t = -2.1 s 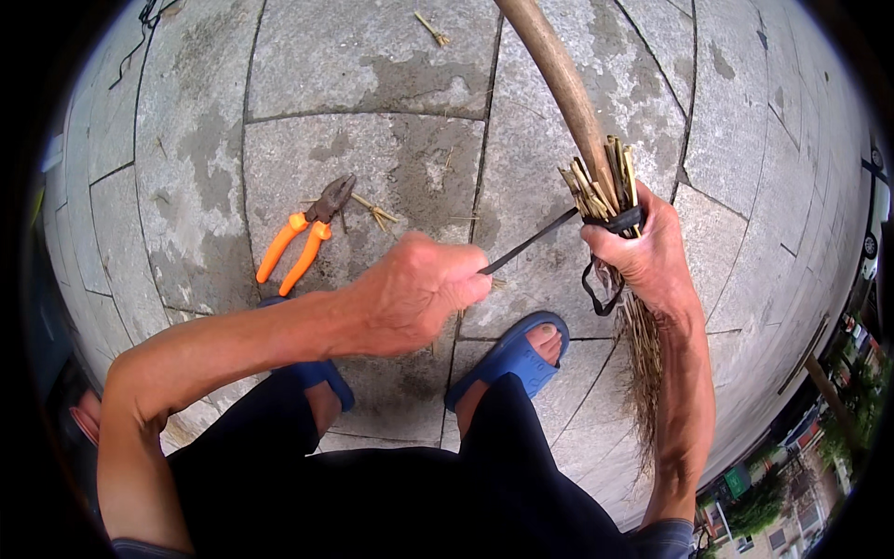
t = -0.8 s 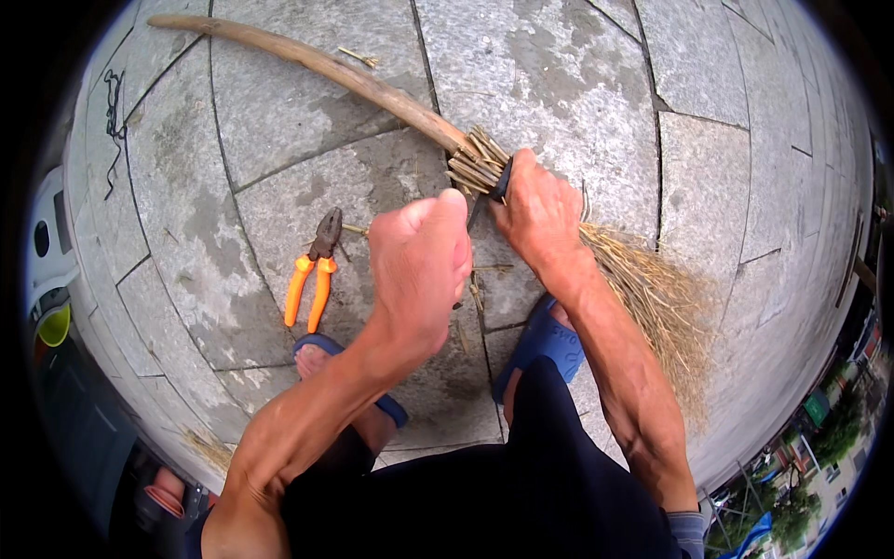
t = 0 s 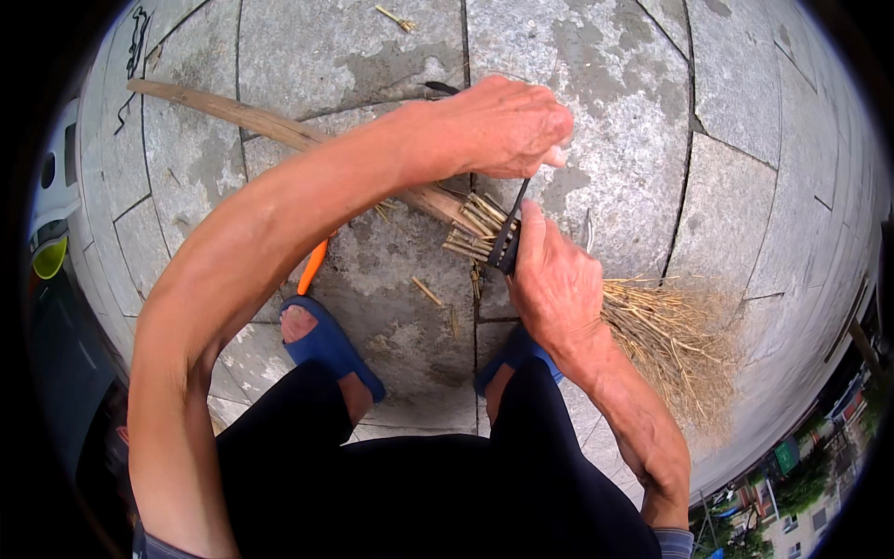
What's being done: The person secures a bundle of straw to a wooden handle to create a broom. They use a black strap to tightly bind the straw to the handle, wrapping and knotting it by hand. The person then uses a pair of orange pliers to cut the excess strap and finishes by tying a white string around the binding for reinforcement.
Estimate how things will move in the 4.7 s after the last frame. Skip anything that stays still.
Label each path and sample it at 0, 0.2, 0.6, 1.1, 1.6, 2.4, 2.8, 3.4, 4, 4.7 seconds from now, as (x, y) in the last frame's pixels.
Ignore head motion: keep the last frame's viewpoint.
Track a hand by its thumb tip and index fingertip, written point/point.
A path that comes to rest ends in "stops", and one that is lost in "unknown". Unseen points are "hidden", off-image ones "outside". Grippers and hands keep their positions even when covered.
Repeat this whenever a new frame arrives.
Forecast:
straw broom with wooden handle: (478, 226) (478, 239) (499, 237) (564, 214) (567, 168) (546, 209) (548, 202) (545, 200) (539, 158) (554, 148)
black strap: (507, 238) (513, 255) (525, 264) (593, 257) (578, 203) (557, 215) (567, 204) (550, 227) (564, 142) (575, 116)
left hand: (559, 156)/(532, 137) (543, 183)/(522, 165) (541, 117)/(499, 117) (538, 244)/(546, 223) (536, 248)/(520, 260) (522, 173)/(529, 154) (523, 165)/(524, 162) (512, 164)/(516, 163) (513, 168)/(523, 158) (515, 133)/(557, 103)
right hand: (534, 252)/(536, 213) (533, 271)/(528, 197) (525, 285)/(533, 219) (537, 280)/(549, 229) (562, 216)/(588, 164) (550, 220)/(573, 175) (583, 224)/(591, 221) (559, 249)/(529, 256) (616, 126)/(614, 146) (593, 134)/(601, 121)

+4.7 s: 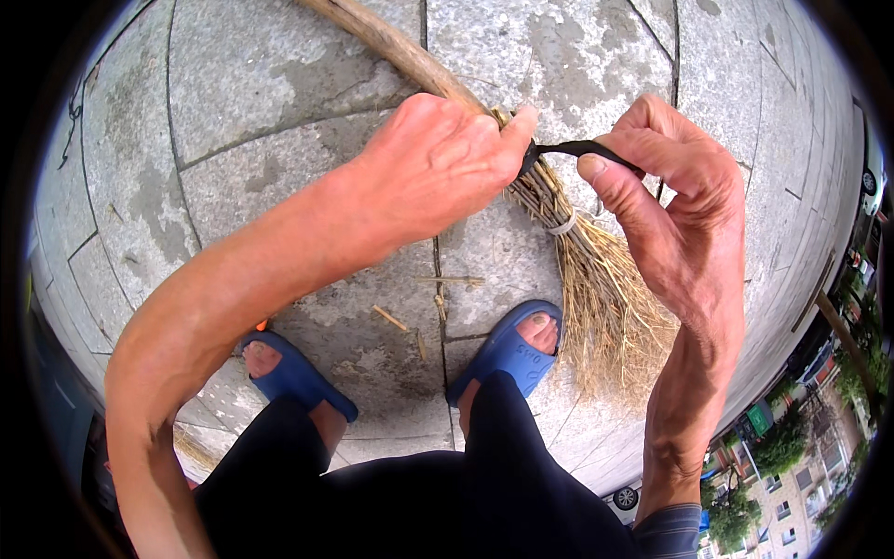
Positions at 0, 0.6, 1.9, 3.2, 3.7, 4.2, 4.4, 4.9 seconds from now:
straw broom with wooden handle: (524, 170) (524, 176) (527, 166) (504, 126) stops
black strap: (556, 148) (547, 144) (525, 181) (515, 175) (506, 186) (541, 142) (533, 144) (534, 159)
left hand: (478, 152)/(529, 117) (479, 149)/(486, 138) (447, 161)/(485, 114) (478, 241)/(467, 211) (468, 253)/(453, 270) (515, 193)/(513, 207) (521, 183)/(526, 216) (443, 196)/(450, 222)
right hand: (578, 173)/(587, 154) (603, 123)/(611, 110) (469, 242)/(450, 262) (534, 265)/(541, 281) (583, 278)/(581, 266) (650, 198)/(649, 150) (641, 148)/(634, 135) (638, 142)/(657, 195)

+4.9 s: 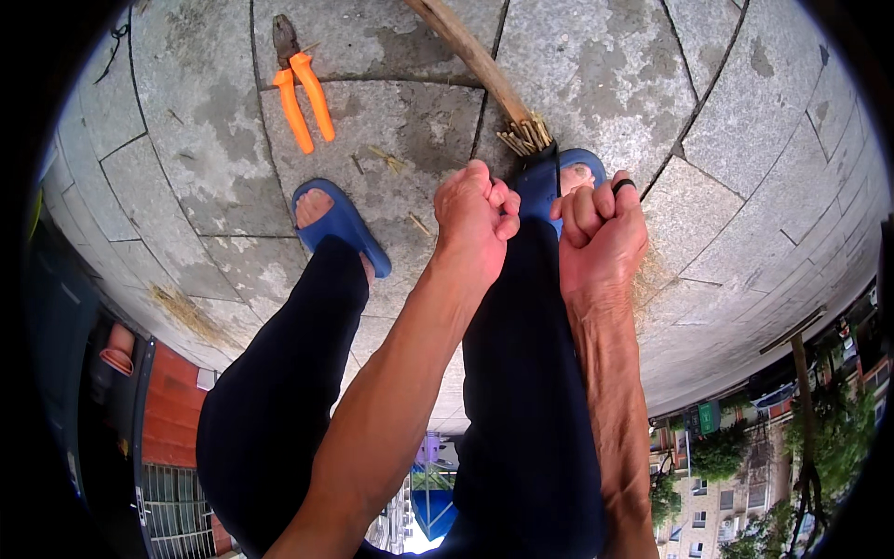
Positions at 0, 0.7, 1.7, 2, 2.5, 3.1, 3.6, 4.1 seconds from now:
black strap: (548, 161) (556, 155) (581, 143) (595, 142) (592, 148) (558, 177) (551, 157) (555, 154)
left hand: (481, 160)/(483, 182) (505, 165)/(510, 186) (554, 168)/(563, 200) (589, 176)/(586, 214) (595, 172)/(585, 207) (527, 181)/(529, 206) (551, 227)/(543, 232) (549, 209)/(535, 211)
right hand: (620, 172)/(614, 212) (600, 192)/(600, 230) (644, 142)/(644, 167) (648, 125)/(650, 152) (643, 139)/(647, 160) (623, 205)/(622, 246) (603, 197)/(592, 224) (526, 200)/(506, 188)

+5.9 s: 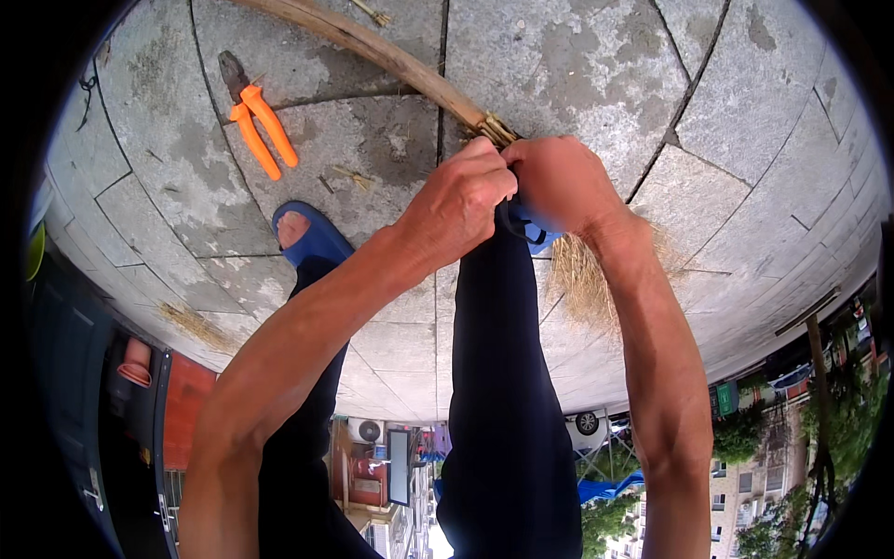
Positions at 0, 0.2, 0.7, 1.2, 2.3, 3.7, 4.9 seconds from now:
black strap: (517, 221) (519, 214) (533, 209) (520, 153) (503, 148) (519, 148) (513, 149)
left hand: (488, 188)/(506, 191) (485, 184)/(496, 185) (496, 170)/(496, 180) (494, 188)/(504, 181) (448, 211)/(455, 232) (491, 251)/(483, 257) (464, 245)/(473, 258)
right hand: (522, 169)/(512, 170) (524, 162)/(516, 165) (514, 158)/(530, 181) (514, 152)/(529, 181) (548, 91)/(535, 105) (560, 114)/(544, 121) (558, 116)/(541, 126)

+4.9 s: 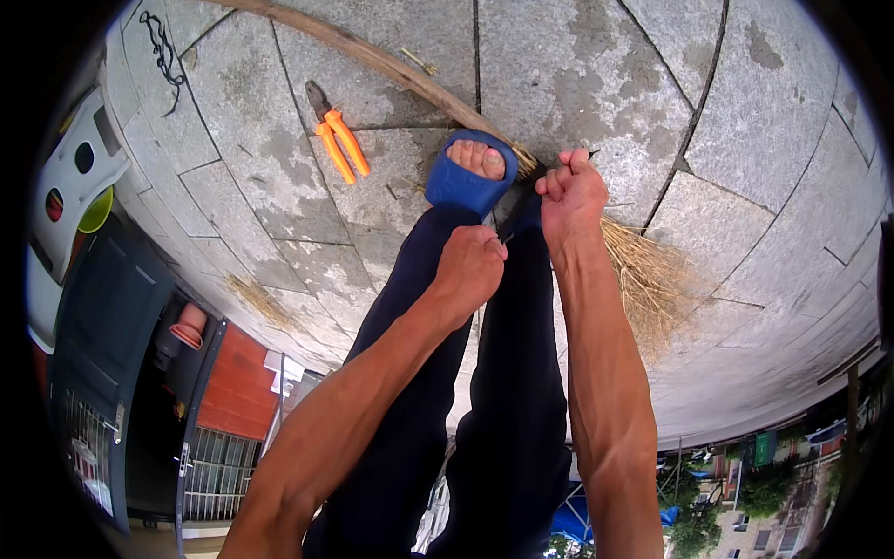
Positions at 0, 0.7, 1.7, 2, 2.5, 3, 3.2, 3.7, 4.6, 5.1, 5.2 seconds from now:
black strap: (535, 177) (539, 179) (535, 177) (538, 181) (537, 181) (534, 186) (535, 188) (539, 181) (532, 182) (545, 171) (527, 200)
left hand: (491, 251)/(498, 262) (493, 261)/(492, 263) (484, 268)/(482, 266) (496, 252)/(491, 245) (491, 263)/(486, 251) (497, 258)/(491, 270) (498, 262)/(491, 275) (478, 284)/(481, 248) (473, 228)/(457, 239) (546, 207)/(551, 207) (540, 154)/(566, 156)
right hand: (577, 150)/(561, 159) (573, 162)/(560, 175) (554, 138)/(550, 155) (566, 115)/(563, 132) (575, 156)/(566, 166) (567, 170)/(557, 183) (567, 173)/(557, 186) (564, 156)/(556, 172) (546, 172)/(548, 186) (519, 231)/(521, 212) (524, 226)/(529, 204)

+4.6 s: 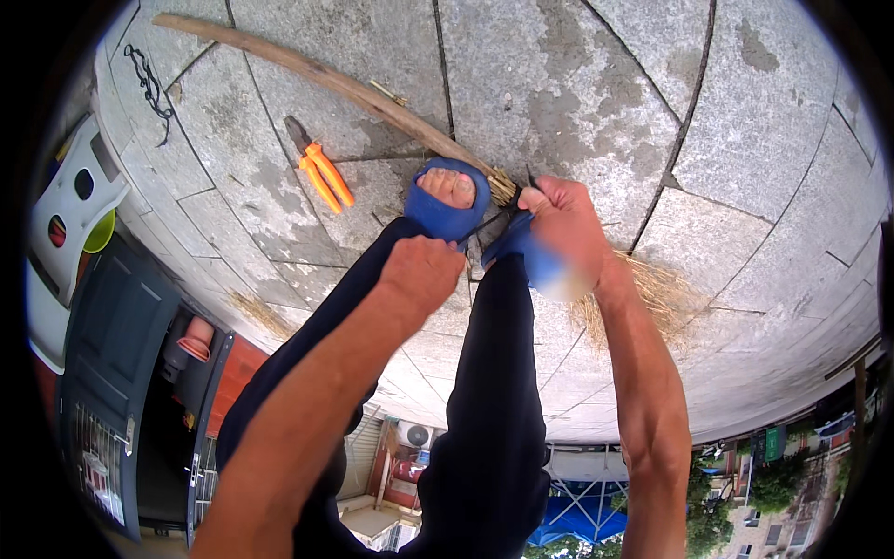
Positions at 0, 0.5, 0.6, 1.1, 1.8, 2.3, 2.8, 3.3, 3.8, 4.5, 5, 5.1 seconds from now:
black strap: (511, 204) (523, 193) (505, 225) (501, 227) (523, 197) (546, 155) (534, 169) (536, 165) (515, 189) (510, 193) (522, 193) (524, 192)
left hand: (455, 252)/(441, 263) (515, 241)/(522, 239) (507, 187)/(537, 186) (483, 217)/(504, 215) (513, 217)/(512, 216) (509, 196)/(502, 198) (513, 188)/(496, 195) (516, 189)/(502, 200) (518, 200)/(501, 210) (504, 208)/(506, 210) (497, 199)/(500, 197) (501, 199)/(503, 197)
right hand: (524, 195)/(528, 208) (498, 256)/(500, 238) (502, 251)/(506, 230) (505, 259)/(498, 245) (560, 205)/(561, 207) (624, 185)/(624, 177) (578, 260)/(577, 251) (535, 219)/(533, 207) (498, 269)/(501, 270) (516, 202)/(517, 193) (515, 206)/(511, 199) (517, 206)/(515, 201)

